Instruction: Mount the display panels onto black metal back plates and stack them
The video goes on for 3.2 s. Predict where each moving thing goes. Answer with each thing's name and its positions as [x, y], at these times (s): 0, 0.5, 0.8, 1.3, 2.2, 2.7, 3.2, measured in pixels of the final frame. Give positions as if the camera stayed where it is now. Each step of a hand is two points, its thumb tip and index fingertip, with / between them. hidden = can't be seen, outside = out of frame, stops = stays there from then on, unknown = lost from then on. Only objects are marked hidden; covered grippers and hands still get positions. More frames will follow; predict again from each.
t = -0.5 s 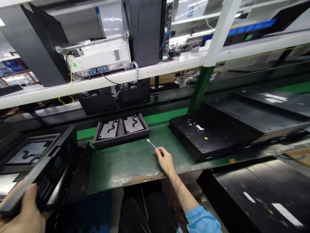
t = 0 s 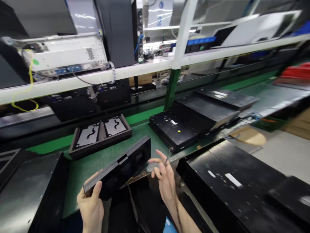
black metal back plate with yellow dot: [119, 168] [127, 174] [134, 176] [128, 162] [125, 163] stops
thin metal pry tool: [167, 159] [167, 169] [174, 172] [165, 166] [150, 186] [150, 185] [155, 180]
left hand: [98, 179]/[95, 172] [112, 189]/[110, 179] [113, 198]/[115, 188] [108, 185]/[114, 173] [128, 152]/[124, 146] [129, 155]/[125, 147] [136, 182]/[138, 169]
right hand: [158, 161]/[155, 151] [166, 165]/[159, 160] [165, 173]/[163, 169] [154, 165]/[157, 166] [150, 189]/[146, 189] [152, 189]/[148, 186] [160, 183]/[158, 183]

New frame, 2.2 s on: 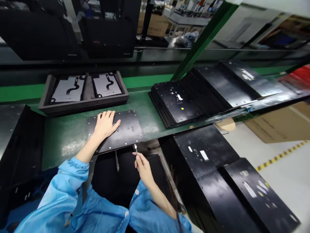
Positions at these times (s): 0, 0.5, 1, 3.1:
black metal back plate with yellow dot: [115, 130] [116, 132] [115, 132] [111, 136]
thin metal pry tool: [137, 152] [137, 152] [144, 148] hidden
left hand: [119, 120]/[116, 112] [120, 123]/[116, 114] [125, 148]/[128, 138] [120, 145]/[124, 138]
right hand: [138, 155]/[133, 154] [139, 156]/[135, 152] [149, 152]/[146, 151] [172, 140]/[169, 140]

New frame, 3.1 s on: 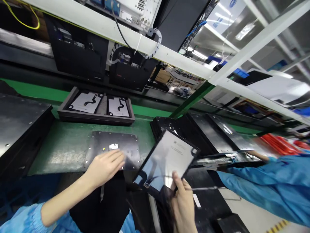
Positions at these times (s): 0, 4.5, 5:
silver-backed display panel: [167, 165] hidden [74, 170]

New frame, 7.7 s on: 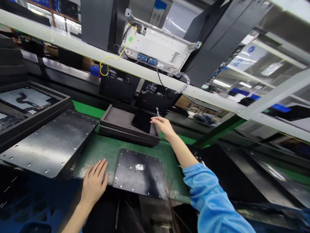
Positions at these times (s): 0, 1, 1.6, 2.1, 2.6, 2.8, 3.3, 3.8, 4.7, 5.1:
thin metal pry tool: [158, 114] [146, 124] [148, 116] [149, 111] [131, 113] [132, 113] [133, 111] [153, 109] [179, 123] [191, 150]
silver-backed display panel: [142, 121] [146, 123] [144, 122] [138, 121] [133, 119] [137, 121] [142, 121] [153, 122] [163, 123] [162, 135]
left hand: [107, 174]/[110, 162] [106, 173]/[109, 161] [103, 173]/[111, 161] [104, 174]/[110, 162] [103, 173]/[109, 162] [104, 173]/[110, 162] [104, 173]/[109, 162] [104, 173]/[109, 162] [105, 173]/[109, 163] [111, 169]/[110, 159]
right hand: [156, 118]/[154, 118] [145, 125]/[145, 126] [153, 115]/[152, 114] [149, 113]/[148, 114] [129, 114]/[130, 113] [120, 115]/[124, 115] [133, 112]/[136, 112] [156, 114]/[157, 114] [174, 127]/[170, 126] [178, 147]/[174, 146]

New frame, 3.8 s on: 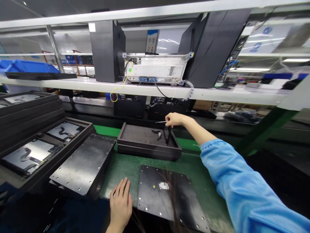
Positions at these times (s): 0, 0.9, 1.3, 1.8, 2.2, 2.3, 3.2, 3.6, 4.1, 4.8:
thin metal pry tool: [163, 122] [195, 132] [215, 160] [211, 201] [212, 196] [211, 194] [215, 197] stops
silver-backed display panel: [167, 134] [179, 134] [179, 147] [164, 166] [160, 199] [161, 199] [161, 193] [160, 187] [163, 188] [160, 190]
black wavy flex cable: [157, 134] [157, 134] [157, 134] [157, 134] [157, 134] [157, 134] [165, 132] [171, 175] [176, 206] [181, 228]
left hand: [126, 194]/[130, 182] [127, 194]/[130, 182] [131, 189]/[130, 178] [164, 197]/[142, 171] [153, 223]/[148, 209] [153, 221]/[148, 207] [150, 205]/[148, 192] [157, 210]/[157, 202] [166, 230]/[168, 219] [174, 226]/outside
right hand: [168, 126]/[169, 125] [191, 136]/[188, 136] [201, 159]/[196, 158] [193, 191]/[185, 189] [209, 200]/[209, 192] [208, 199]/[210, 190] [164, 142]/[161, 139] [179, 191]/[170, 182] outside/[171, 210] outside/[175, 225]

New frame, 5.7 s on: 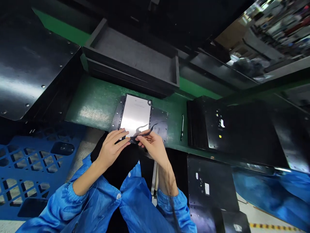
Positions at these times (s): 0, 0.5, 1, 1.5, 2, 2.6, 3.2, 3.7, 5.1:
silver-backed display panel: [136, 118] [136, 117] [136, 116] [136, 116] [137, 117] [137, 117] [136, 119] [135, 115] [161, 63]
black wavy flex cable: [143, 131] [130, 121] [128, 118] [128, 117] [131, 118] [132, 117] [134, 117] hidden hidden
left hand: [127, 143]/[132, 140] [125, 142]/[127, 137] [120, 143]/[127, 139] [120, 143]/[128, 139] [124, 140]/[129, 131] [124, 139]/[128, 134] [125, 139]/[136, 131] [112, 133]/[118, 123] [129, 142]/[134, 135]
right hand: [138, 136]/[139, 136] [128, 133]/[130, 137] [127, 131]/[132, 135] [126, 131]/[133, 135] [128, 133]/[133, 136] [130, 145]/[126, 136] [150, 151]/[149, 146] [135, 163]/[127, 149] [165, 55]/[167, 53]

